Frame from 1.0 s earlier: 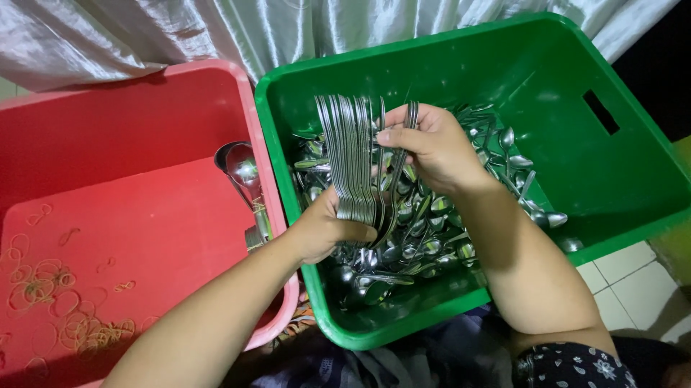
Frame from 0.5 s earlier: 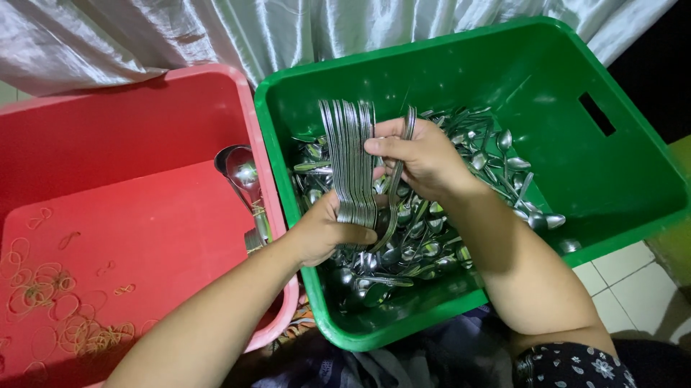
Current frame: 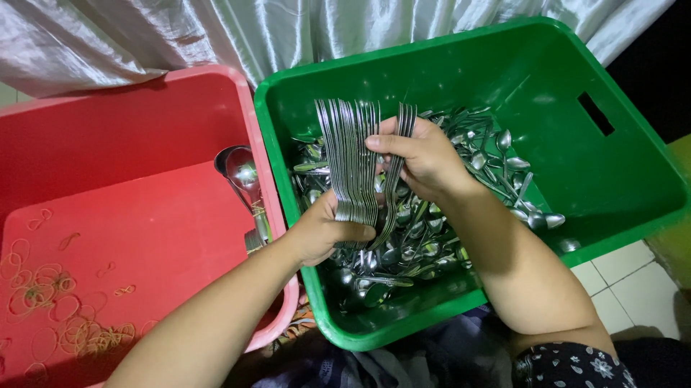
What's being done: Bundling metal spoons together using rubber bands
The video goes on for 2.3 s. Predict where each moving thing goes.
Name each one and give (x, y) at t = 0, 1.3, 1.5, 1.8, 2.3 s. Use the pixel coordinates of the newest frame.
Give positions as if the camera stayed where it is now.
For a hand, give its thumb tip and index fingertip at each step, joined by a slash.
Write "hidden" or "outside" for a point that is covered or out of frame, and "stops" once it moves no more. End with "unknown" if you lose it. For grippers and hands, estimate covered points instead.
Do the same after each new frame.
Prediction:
left hand: (373, 236)/(372, 190) (373, 233)/(372, 183) (374, 233)/(373, 170) (375, 233)/(376, 191) (374, 232)/(377, 193)

